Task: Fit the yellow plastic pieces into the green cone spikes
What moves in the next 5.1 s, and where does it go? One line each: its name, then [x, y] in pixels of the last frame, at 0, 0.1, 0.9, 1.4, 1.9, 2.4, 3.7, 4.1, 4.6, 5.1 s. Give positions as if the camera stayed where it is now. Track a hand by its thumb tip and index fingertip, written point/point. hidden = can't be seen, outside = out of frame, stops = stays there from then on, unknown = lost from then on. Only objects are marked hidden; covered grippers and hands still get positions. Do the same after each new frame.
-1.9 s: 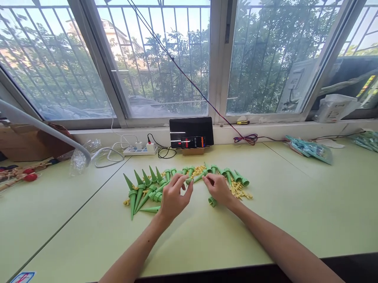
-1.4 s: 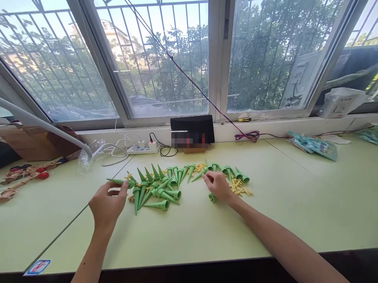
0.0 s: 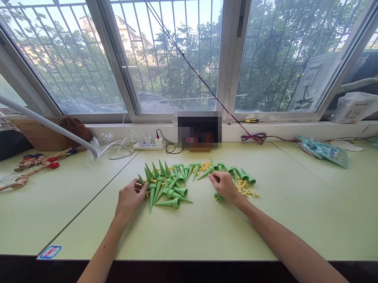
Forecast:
green cone spike: [141, 182] [144, 182] [152, 181] [155, 179] [154, 183] stops
green cone spike: [152, 196] [153, 197] [158, 199] [160, 198] [160, 196] stops
left hand: [149, 184]/[144, 188] [151, 184]/[147, 186] [168, 183]/[153, 171] [171, 180]/[154, 169] [165, 178]/[154, 169] [200, 173]/[201, 174] [197, 176]/[198, 178] [201, 182]/[199, 184] [194, 169]/[194, 172] [209, 190]/[205, 197]
right hand: [210, 175]/[216, 184] [210, 175]/[216, 184] [209, 176]/[216, 185] [208, 176]/[216, 186] [209, 176]/[216, 185] [210, 176]/[216, 184] [203, 190]/[198, 193] [207, 187]/[201, 188] [211, 178]/[205, 176] [213, 176]/[209, 170]

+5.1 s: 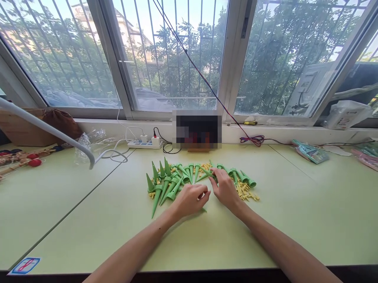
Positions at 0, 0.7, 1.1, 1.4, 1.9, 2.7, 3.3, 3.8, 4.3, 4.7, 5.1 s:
green cone spike: hidden [205, 176] [203, 180] [202, 184] [206, 188] [208, 191] [208, 191] [209, 191] [209, 191] [206, 188] [205, 188]
green cone spike: hidden hidden hidden hidden [228, 191] [227, 186] [226, 178] hidden hidden hidden hidden
left hand: [208, 192]/[204, 199] [203, 180]/[201, 186] [205, 178]/[203, 183] [203, 178]/[201, 184] [209, 189]/[202, 194] [211, 194]/[204, 199] [212, 194]/[204, 199] [212, 194]/[205, 200] [213, 195]/[206, 200] [210, 189]/[204, 195] [208, 186]/[202, 192]
right hand: [212, 177]/[208, 171] [209, 178]/[208, 171] [204, 185]/[202, 175] [216, 171]/[213, 170] [237, 184]/[235, 186] [235, 180]/[228, 182] [234, 170]/[227, 172] [222, 174]/[220, 175] [229, 177]/[228, 179] stops

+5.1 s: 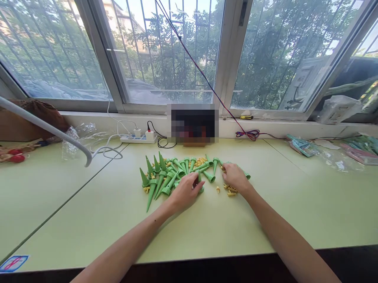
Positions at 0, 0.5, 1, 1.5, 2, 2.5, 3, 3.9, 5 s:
left hand: [203, 181]/[197, 187] [204, 182]/[198, 188] [202, 175]/[196, 183] [198, 170]/[194, 180] [199, 172]/[194, 182] [200, 173]/[195, 182] [200, 173]/[194, 180] [195, 169]/[191, 175] [194, 167]/[191, 173]
right hand: [226, 173]/[224, 172] [226, 174]/[223, 173] [219, 176]/[217, 178] [211, 168]/[209, 172] [205, 175]/[204, 181] [202, 175]/[201, 180] [201, 177]/[198, 180] [201, 179]/[196, 174] [202, 176]/[198, 179]

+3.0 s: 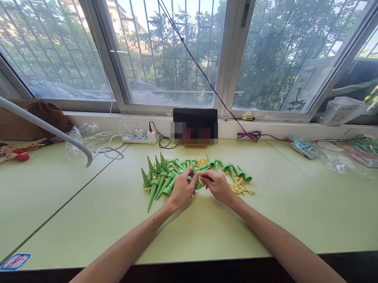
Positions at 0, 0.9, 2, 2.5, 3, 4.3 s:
left hand: [201, 174]/[195, 181] [196, 170]/[192, 175] [195, 168]/[192, 174] [197, 170]/[194, 176] [198, 171]/[196, 176] [200, 172]/[196, 176]

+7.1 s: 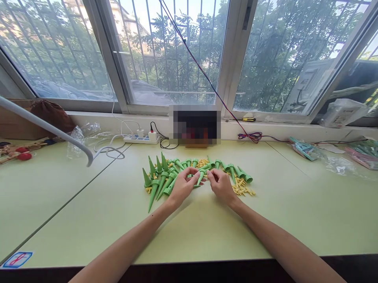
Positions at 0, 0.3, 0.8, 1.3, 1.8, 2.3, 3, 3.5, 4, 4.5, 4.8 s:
left hand: [203, 173]/[200, 175] [203, 174]/[198, 174] [204, 178]/[200, 171] [204, 180]/[203, 170] [200, 169]/[198, 176] [201, 172]/[199, 177] [200, 172]/[198, 177] [202, 175]/[199, 175] [205, 179]/[202, 176] stops

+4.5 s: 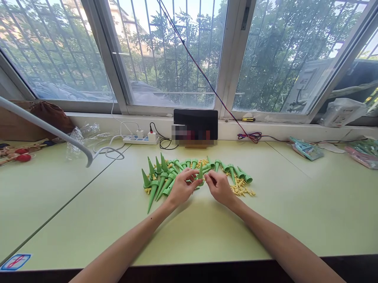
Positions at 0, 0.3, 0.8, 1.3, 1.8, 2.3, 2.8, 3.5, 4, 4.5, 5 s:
left hand: [204, 179]/[201, 176] [204, 182]/[201, 177] [197, 171]/[198, 182] [197, 170]/[197, 184] [200, 172]/[200, 179] [202, 174]/[201, 178] [203, 176]/[201, 177] [205, 182]/[203, 175] stops

